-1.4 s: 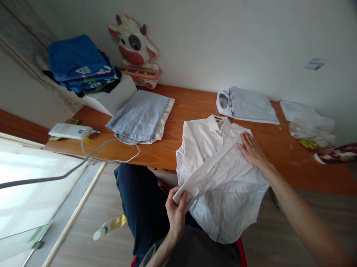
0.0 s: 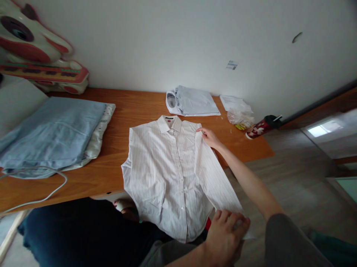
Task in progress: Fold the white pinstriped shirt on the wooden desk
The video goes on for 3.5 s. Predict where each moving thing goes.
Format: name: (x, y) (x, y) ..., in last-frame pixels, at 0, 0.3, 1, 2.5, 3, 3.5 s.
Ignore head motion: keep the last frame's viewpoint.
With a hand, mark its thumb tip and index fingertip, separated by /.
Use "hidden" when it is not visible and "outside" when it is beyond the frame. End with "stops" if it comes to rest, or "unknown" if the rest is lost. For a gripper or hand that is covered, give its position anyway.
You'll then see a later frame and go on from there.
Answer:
left hand: (247, 242)/(251, 221) (236, 230)/(238, 213) (197, 162)/(195, 163) (142, 218)/(146, 215) (141, 218)/(145, 219) (136, 214)/(140, 214)
right hand: (204, 136)/(196, 131) (208, 136)/(203, 128) (212, 197)/(208, 190) (217, 206)/(219, 203) (210, 200)/(210, 199) (215, 192)/(215, 187)

